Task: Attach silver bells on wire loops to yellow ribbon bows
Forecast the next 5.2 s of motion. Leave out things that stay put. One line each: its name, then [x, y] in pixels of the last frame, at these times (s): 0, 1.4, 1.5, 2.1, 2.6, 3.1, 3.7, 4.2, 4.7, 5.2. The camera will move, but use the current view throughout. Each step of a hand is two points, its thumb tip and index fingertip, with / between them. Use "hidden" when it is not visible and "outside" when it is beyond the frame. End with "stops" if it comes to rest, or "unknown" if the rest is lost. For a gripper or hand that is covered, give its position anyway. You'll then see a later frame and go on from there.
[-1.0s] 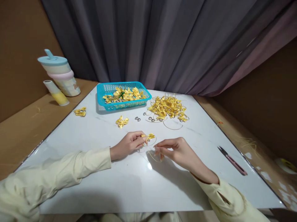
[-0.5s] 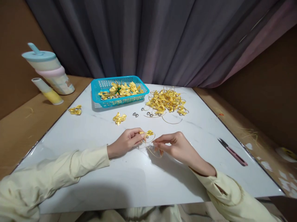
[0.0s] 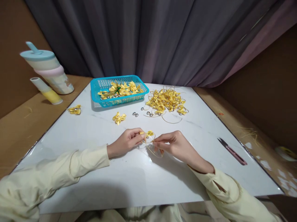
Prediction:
right hand: [156, 144]/[152, 148] [153, 139]/[151, 143] [153, 138]/[151, 142] [153, 138]/[152, 143] [157, 138]/[156, 145] [154, 138]/[153, 145] [151, 138]/[154, 144] stops

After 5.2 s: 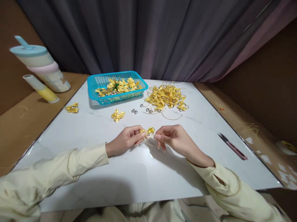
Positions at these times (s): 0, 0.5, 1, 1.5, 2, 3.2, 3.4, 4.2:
left hand: [148, 133]/[144, 140] [148, 134]/[144, 140] [148, 137]/[145, 143] [147, 133]/[143, 140] [148, 133]/[145, 140] [143, 133]/[141, 139] [142, 135]/[138, 140] [145, 133]/[142, 139]
right hand: [151, 135]/[156, 141] [153, 136]/[157, 141] [156, 136]/[158, 142] [151, 136]/[156, 140] [149, 135]/[152, 140] [155, 131]/[153, 133] [150, 132]/[144, 125] [160, 117]/[160, 114]

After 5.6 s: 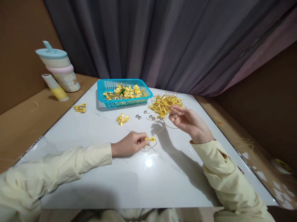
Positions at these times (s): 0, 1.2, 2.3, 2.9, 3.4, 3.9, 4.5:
yellow ribbon bow with silver bell and wire loop: [150, 140] [151, 140] [150, 138] [152, 136] stops
left hand: [149, 142]/[145, 147] [150, 142]/[146, 147] [152, 139]/[146, 145] [151, 137]/[148, 143] [152, 135]/[149, 141] [151, 135]/[149, 141] [150, 134]/[149, 140]
right hand: [173, 109]/[177, 105] [155, 135]/[151, 135] [153, 138]/[151, 138] [180, 125]/[177, 121] [159, 138]/[154, 140] [158, 143]/[153, 147] [158, 144]/[154, 150]

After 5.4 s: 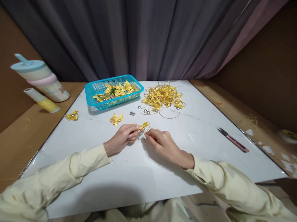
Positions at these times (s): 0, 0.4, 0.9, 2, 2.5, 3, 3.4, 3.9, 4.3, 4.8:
left hand: [141, 126]/[142, 132] [140, 126]/[138, 132] [140, 126]/[140, 132] [141, 127]/[139, 132] [141, 127]/[138, 133] [142, 130]/[141, 136] [142, 131]/[140, 138] [142, 131]/[139, 138] [143, 133]/[140, 140] [141, 133]/[136, 139]
right hand: [148, 135]/[146, 141] [148, 135]/[146, 140] [148, 134]/[145, 139] [148, 136]/[144, 139] [144, 132]/[145, 137] [147, 138]/[146, 140] [146, 136]/[145, 137] [145, 137]/[146, 139] [148, 139]/[146, 140] [149, 133]/[153, 137]

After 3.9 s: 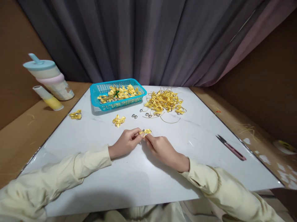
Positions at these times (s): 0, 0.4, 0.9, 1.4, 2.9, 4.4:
yellow ribbon bow with silver bell and wire loop: [145, 133] [146, 134] [145, 132] [145, 132] [148, 142] [149, 145]
left hand: [144, 134]/[141, 140] [145, 135]/[141, 142] [143, 135]/[138, 141] [144, 134]/[140, 141] [146, 143]/[144, 149] [145, 147]/[143, 153]
right hand: [147, 139]/[147, 142] [149, 142]/[147, 143] [150, 136]/[154, 140] [154, 142]/[150, 139] [164, 126]/[169, 116] [181, 108]/[187, 103]

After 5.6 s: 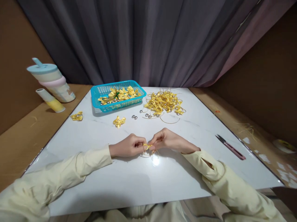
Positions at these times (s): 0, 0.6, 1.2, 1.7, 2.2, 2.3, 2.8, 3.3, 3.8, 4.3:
yellow ribbon bow with silver bell and wire loop: [147, 147] [147, 142] [148, 139] [149, 136] [147, 133] stops
left hand: [147, 148]/[141, 152] [148, 143]/[143, 149] [146, 139]/[142, 145] [146, 137]/[141, 144] [146, 135]/[142, 141] [146, 134]/[141, 141] [145, 134]/[142, 140] [146, 134]/[144, 140] stops
right hand: [151, 149]/[148, 147] [151, 142]/[150, 141] [154, 128]/[153, 128] [175, 110]/[175, 103] [160, 126]/[156, 127] [155, 130]/[151, 131] [145, 136]/[144, 142] [144, 138]/[144, 145] [146, 139]/[147, 147] [147, 139]/[146, 147]

